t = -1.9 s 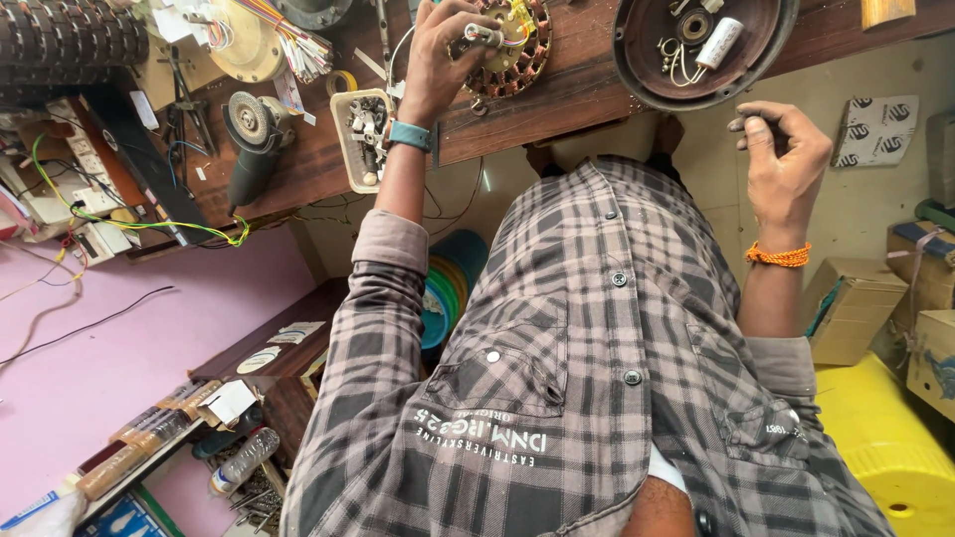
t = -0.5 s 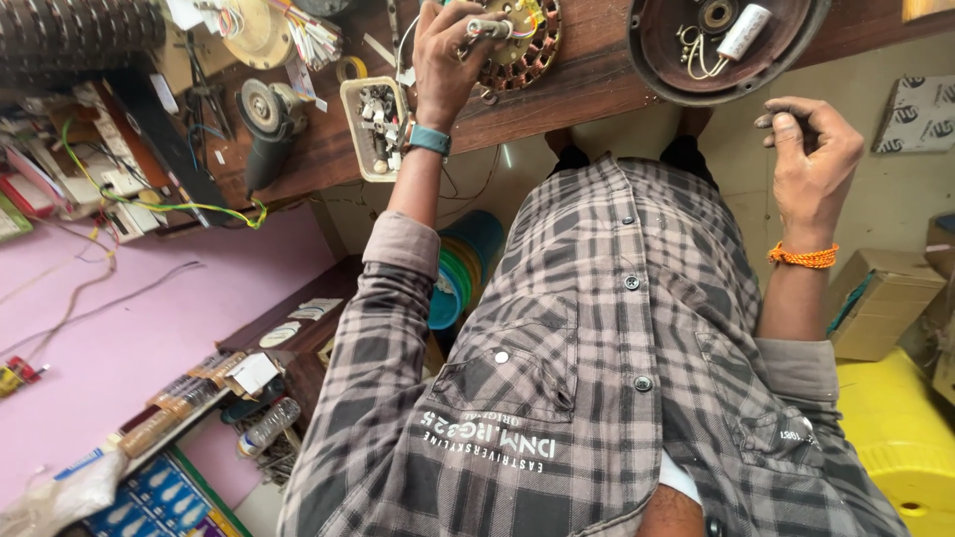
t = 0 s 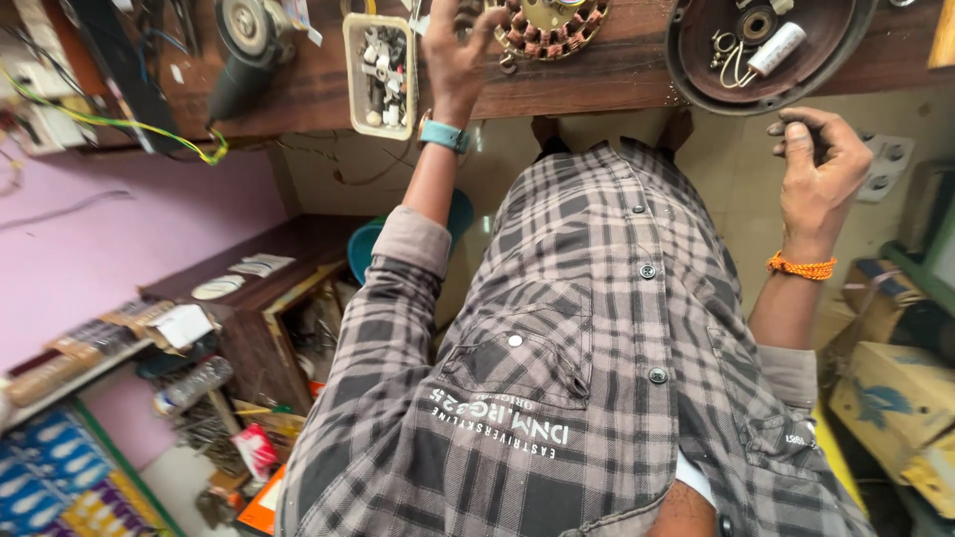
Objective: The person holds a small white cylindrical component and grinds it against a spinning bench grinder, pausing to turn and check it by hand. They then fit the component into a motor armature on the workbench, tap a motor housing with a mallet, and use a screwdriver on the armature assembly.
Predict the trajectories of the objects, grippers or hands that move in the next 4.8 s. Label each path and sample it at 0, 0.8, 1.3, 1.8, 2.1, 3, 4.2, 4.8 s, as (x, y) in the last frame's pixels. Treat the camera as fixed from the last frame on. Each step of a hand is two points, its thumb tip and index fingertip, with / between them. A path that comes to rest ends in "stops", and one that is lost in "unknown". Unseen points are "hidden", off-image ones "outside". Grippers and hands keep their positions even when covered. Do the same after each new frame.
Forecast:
small metal bearing: hidden hidden hidden hidden (514, 60) outside outside outside
left hand: (503, 6)/outside (455, 55)/(451, 61) outside outside/(422, 4) (498, 53)/(474, 4) outside outside outside
right hand: (794, 129)/(784, 123) (679, 104)/(670, 93) (670, 105)/(662, 92) (690, 97)/(681, 91) (651, 71)/(634, 70) outside outside outside

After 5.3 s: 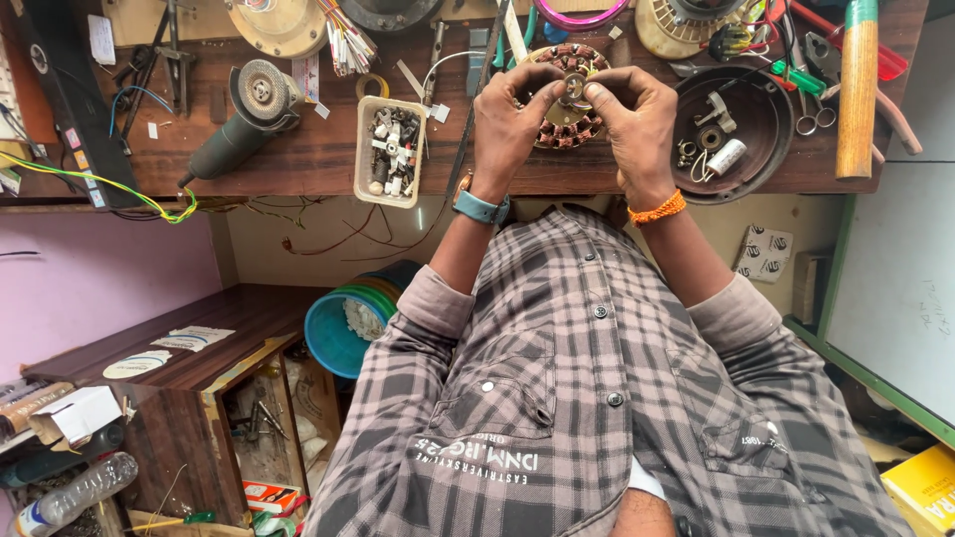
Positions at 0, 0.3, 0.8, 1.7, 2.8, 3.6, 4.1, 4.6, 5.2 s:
copper-wound motor armature with shaft: (569, 98) (569, 98) (566, 97) (558, 100) (563, 94) (686, 172) (737, 203) hidden hidden
left hand: (564, 87)/(558, 74) (555, 84)/(552, 71) (557, 111)/(552, 76) (550, 114)/(550, 85) (556, 94)/(554, 75) (667, 165)/(660, 142) (711, 203)/(726, 155) (528, 146)/(532, 149) outside
right hand: (588, 86)/(589, 78) (583, 83)/(583, 76) (650, 96)/(636, 106) (712, 186)/(696, 192) (714, 175)/(690, 180) (774, 186)/(687, 120) (817, 223)/(723, 133) unknown

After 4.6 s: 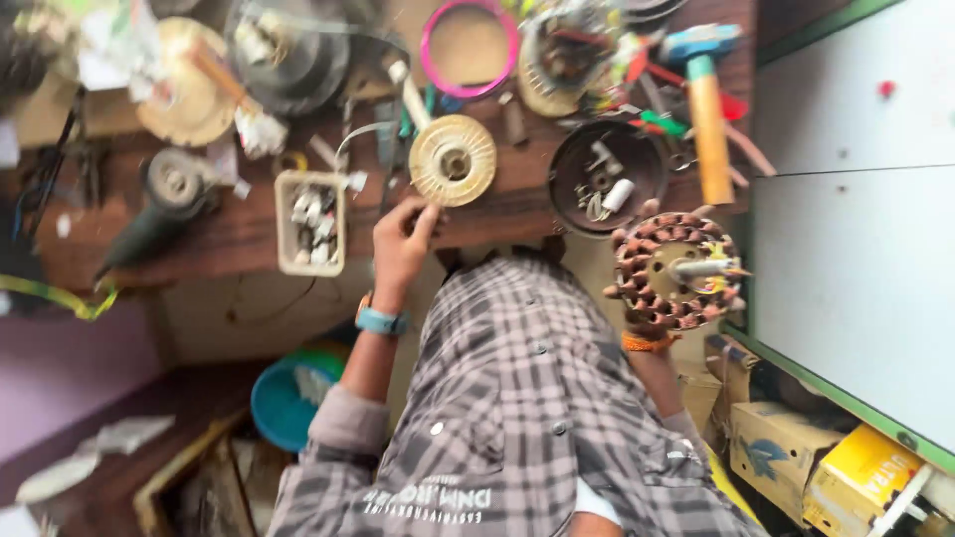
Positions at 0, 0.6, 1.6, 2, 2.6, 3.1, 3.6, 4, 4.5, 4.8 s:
copper-wound motor armature with shaft: hidden hidden outside outside outside outside (924, 32) (909, 43) (857, 76) (721, 16)
dark round motor housing cover: (649, 6) (649, 6) (649, 6) outside outside outside outside outside outside (813, 42)
left hand: (437, 207)/(443, 209) (772, 24)/(774, 19) outside outside outside (694, 5)/outside (719, 47)/outside (744, 69)/(807, 2) (878, 107)/outside (954, 167)/outside

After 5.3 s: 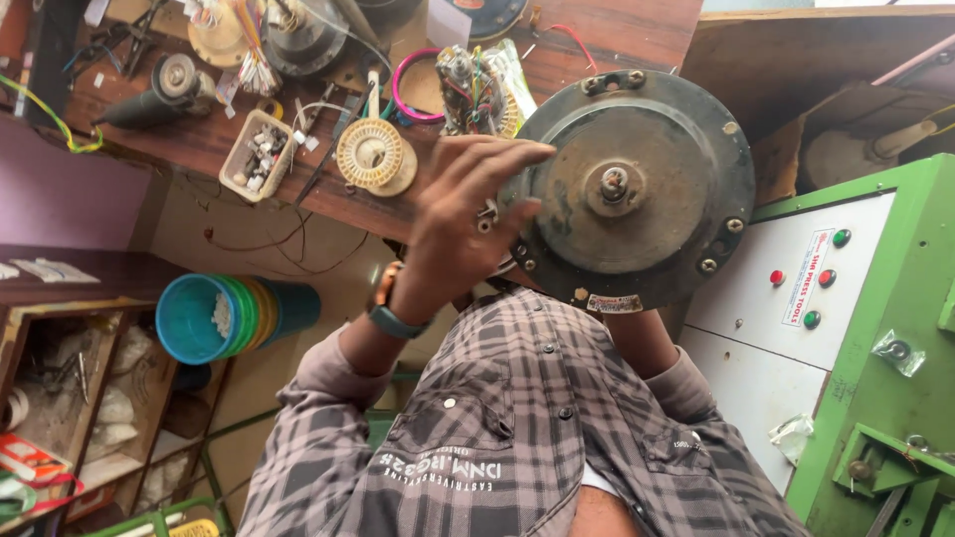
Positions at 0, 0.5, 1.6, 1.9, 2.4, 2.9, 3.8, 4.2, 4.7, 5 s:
copper-wound motor armature with shaft: (613, 185) (532, 219) (491, 232) (569, 333) (652, 485) (405, 359) (652, 506) outside outside outside
dark round motor housing cover: (627, 191) (562, 218) (537, 257) (588, 356) (645, 482) (424, 354) (655, 519) outside outside outside
blue-headed hammer with wooden handle: (570, 220) (570, 220) (570, 220) (570, 220) (570, 220) (570, 220) outside outside outside outside
left hand: (539, 207)/(541, 149) (546, 242)/(542, 176) (540, 260)/(544, 248) (591, 381)/(608, 385) (639, 518)/(646, 492) (425, 360)/(419, 347) (651, 514)/(674, 522) outside outside outside
right hand: (615, 188)/(578, 151) (550, 233)/(527, 197) (512, 292)/(564, 257) (559, 379)/(599, 370) (612, 507)/(624, 492) (563, 215)/(589, 203) outside outside outside outside

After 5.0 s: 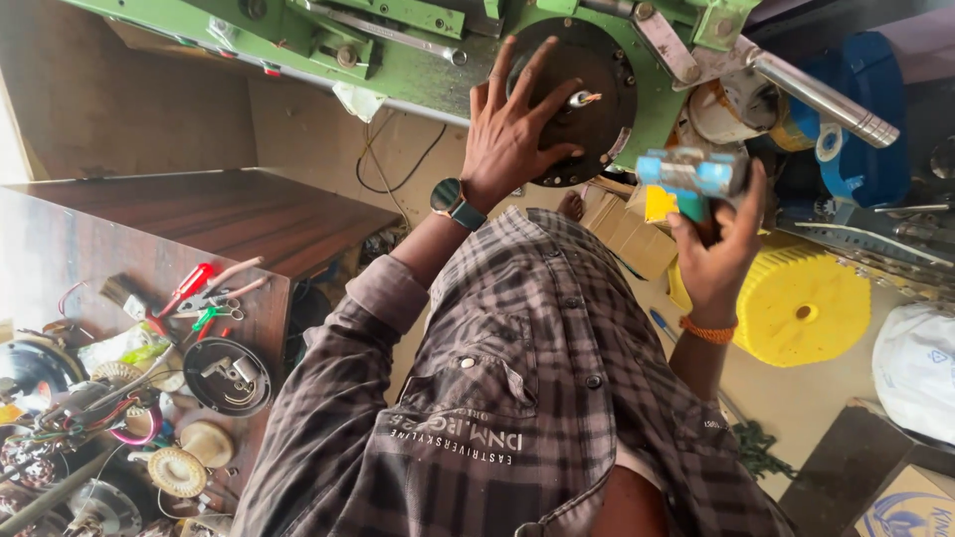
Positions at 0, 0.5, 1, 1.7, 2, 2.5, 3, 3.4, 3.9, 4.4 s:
copper-wound motor armature with shaft: (577, 100) (567, 112) (559, 102) (564, 108) (563, 108) (554, 116) (499, 131) (295, 406) (381, 514) outside
dark round motor housing cover: (564, 101) (560, 107) (556, 103) (555, 107) (553, 109) (547, 107) (518, 134) (338, 358) (376, 529) outside
blue-headed hammer with wooden handle: (692, 201) (651, 139) (612, 118) (623, 108) (620, 111) (645, 147) (674, 233) (533, 216) (251, 271) (161, 282)
left hand: (572, 150)/(573, 86) (572, 162)/(564, 57) (577, 145)/(538, 44) (577, 148)/(532, 51) (575, 145)/(529, 50) (563, 139)/(536, 71) (513, 140)/(503, 115) (298, 401)/(295, 388) outside/(345, 527) outside/(340, 518)
right hand: (672, 213)/(754, 169) (638, 156)/(698, 91) (599, 138)/(637, 64) (604, 134)/(652, 76) (603, 138)/(649, 81) (636, 166)/(692, 100) (674, 240)/(713, 191) (522, 228)/(501, 176) (176, 287)/(184, 263) (92, 303)/(90, 269)

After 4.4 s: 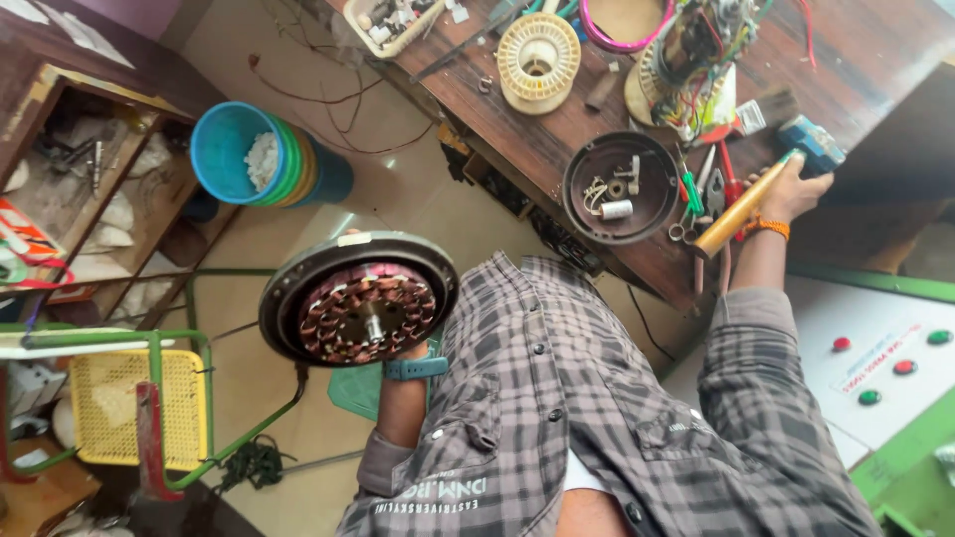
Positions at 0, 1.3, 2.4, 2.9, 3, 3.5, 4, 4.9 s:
copper-wound motor armature with shaft: (369, 315) (549, 51) (535, 48) stops
dark round motor housing cover: (360, 298) (548, 44) (535, 46) stops
blue-headed hammer with wooden handle: (766, 189) (748, 148) stops
pink rotor ring: (625, 13) (625, 13) (625, 13) outside outside (653, 6) (526, 83) (538, 54)
left hand: (389, 275)/(415, 262) (495, 17)/(501, 2) (513, 42)/(504, 16) (433, 31)/(444, 42) (421, 43)/(431, 51) (448, 11)/(470, 1) (478, 58)/(482, 13) (505, 21)/outside
right hand: (809, 130)/(837, 138) (630, 77)/(610, 76) (608, 28)/(604, 21) unknown

